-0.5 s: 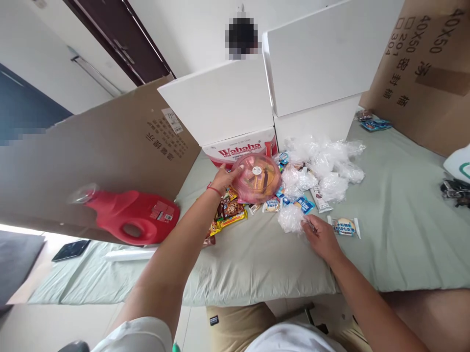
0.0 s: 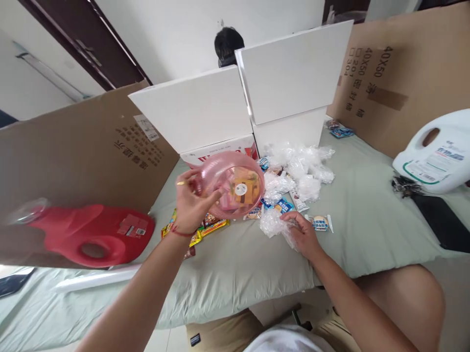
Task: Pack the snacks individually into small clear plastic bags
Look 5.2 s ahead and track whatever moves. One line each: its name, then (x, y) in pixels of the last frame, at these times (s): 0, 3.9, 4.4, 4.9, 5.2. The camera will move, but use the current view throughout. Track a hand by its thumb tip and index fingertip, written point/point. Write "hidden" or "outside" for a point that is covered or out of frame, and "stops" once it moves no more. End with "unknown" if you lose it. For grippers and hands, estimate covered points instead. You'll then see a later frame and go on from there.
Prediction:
clear plastic wrap sheet: hidden (337, 171) (326, 124) (329, 166) (331, 200)
right hand: (290, 230)/(285, 226) (338, 168)/(342, 161) (323, 124)/(324, 119) unknown

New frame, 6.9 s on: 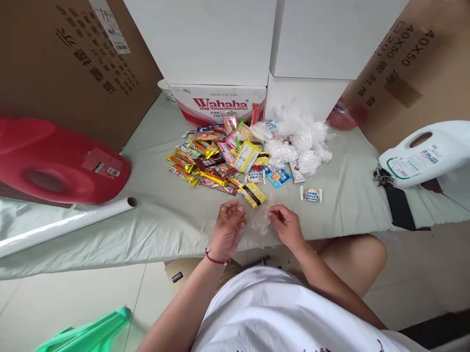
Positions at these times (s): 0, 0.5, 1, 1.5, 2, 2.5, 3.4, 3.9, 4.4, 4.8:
clear plastic wrap sheet: (258, 217) (263, 212) (271, 210) (267, 209) (267, 208) (272, 207) (263, 220) (260, 225) (262, 224) (261, 221)
left hand: (244, 208)/(237, 205) (260, 217)/(255, 217) (259, 207)/(254, 207) (251, 204)/(251, 216) (222, 202)/(233, 209) (251, 227)/(255, 221) (224, 210)/(225, 215) (225, 246)/(221, 233) (236, 209)/(237, 220) (218, 212)/(212, 205)
right hand: (268, 213)/(266, 215) (266, 219)/(264, 220) (281, 222)/(282, 221) (284, 213)/(283, 207) (310, 205)/(311, 207) (261, 212)/(253, 210) (303, 244)/(294, 238) (267, 200)/(267, 203) (279, 206)/(280, 212) (288, 208)/(290, 215)

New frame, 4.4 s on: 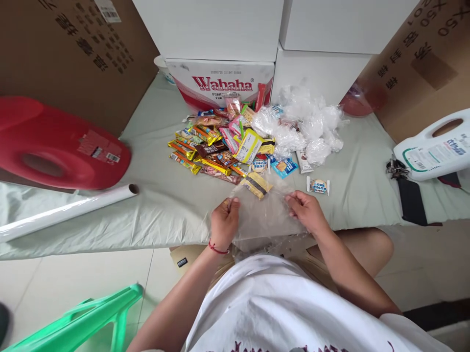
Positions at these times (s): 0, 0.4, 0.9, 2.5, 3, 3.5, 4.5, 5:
clear plastic wrap sheet: (266, 215) (265, 212) (282, 215) hidden (255, 213) stops
yellow snack packet with black stripe: (256, 185) (256, 185) (256, 185) (285, 162) (271, 214) (291, 223) (250, 194) (245, 197)
left hand: (239, 199)/(240, 210) (220, 202)/(215, 195) (249, 210)/(251, 197) unknown
right hand: (284, 197)/(285, 203) (293, 200)/(294, 207) (310, 185)/(309, 181) (282, 156)/(289, 157) (264, 212)/(264, 202) (286, 223)/(286, 213) (261, 206)/(249, 195) (271, 154)/(262, 148)

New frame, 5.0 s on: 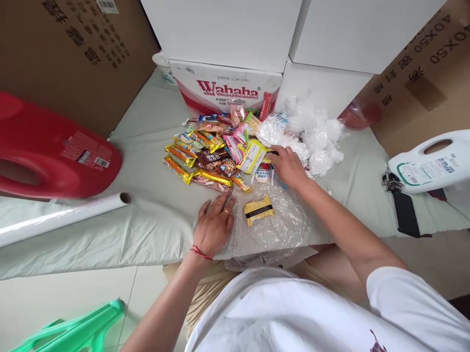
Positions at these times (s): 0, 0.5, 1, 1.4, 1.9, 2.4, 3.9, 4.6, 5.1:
clear plastic wrap sheet: (270, 223) (270, 223) (270, 223) (270, 223) (270, 223) (270, 223) (264, 227) (262, 231) (252, 233)
yellow snack packet with black stripe: (269, 158) (289, 187) (259, 214) (256, 212) (257, 211) (255, 208) (260, 215) stops
left hand: (229, 213)/(235, 199) (222, 208)/(220, 191) (230, 195)/(206, 181) (222, 198)/(223, 201) (220, 199)/(222, 201) (221, 199)/(224, 201) (229, 208)/(225, 205) (238, 222)/(228, 195) (214, 222)/(221, 214)
right hand: (276, 164)/(266, 157) (292, 174)/(285, 176) (262, 226)/(249, 204) (262, 221)/(252, 203) (260, 220)/(253, 201) (256, 217)/(250, 197) (258, 194)/(241, 176) (270, 216)/(263, 215) (265, 232)/(253, 231)

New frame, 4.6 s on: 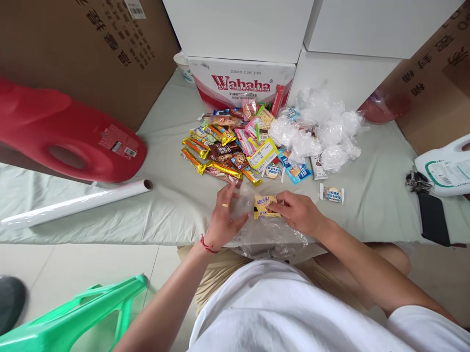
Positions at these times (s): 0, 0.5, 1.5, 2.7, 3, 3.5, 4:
clear plastic wrap sheet: (267, 221) (255, 222) (275, 204) (264, 206) (261, 206) stops
yellow snack packet with black stripe: (266, 205) (264, 208) (265, 201) (257, 206) stops
left hand: (245, 212)/(236, 185) (222, 209)/(229, 202) (257, 221)/(270, 220) (248, 224)/(253, 221) (235, 219)/(235, 226) (243, 208)/(251, 195) (230, 238)/(244, 222)
right hand: (277, 208)/(270, 207) (271, 224)/(260, 222) (272, 203)/(269, 204) (268, 199)/(268, 203) stops

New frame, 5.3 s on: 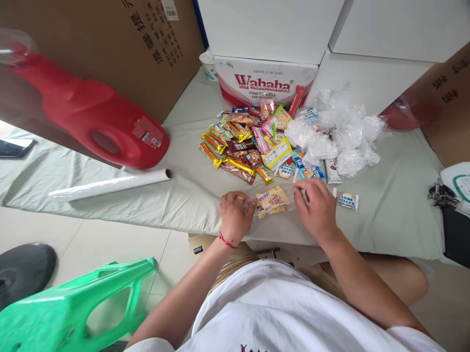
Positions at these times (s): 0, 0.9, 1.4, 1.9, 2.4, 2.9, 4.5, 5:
clear plastic wrap sheet: (274, 201) (282, 199) (289, 202) (285, 200) (268, 203) (290, 196) (413, 159) hidden
yellow snack packet with black stripe: (272, 204) (277, 201) (277, 203) (276, 200) (267, 205) (290, 196) (412, 161) hidden
yellow snack packet with black stripe: (272, 200) (277, 199) (277, 201) (276, 198) (267, 203) (291, 195) (414, 158) hidden
left hand: (251, 203)/(249, 201) (269, 205)/(273, 200) (274, 203)/(276, 205) (277, 210)/(282, 202) (248, 202)/(250, 196) (296, 217)/(308, 207) unknown
right hand: (293, 191)/(285, 189) (284, 202)/(278, 189) (303, 198)/(304, 192) (294, 194)/(296, 199) (270, 190)/(272, 196) (310, 202)/(293, 205) (422, 152)/(420, 158) unknown

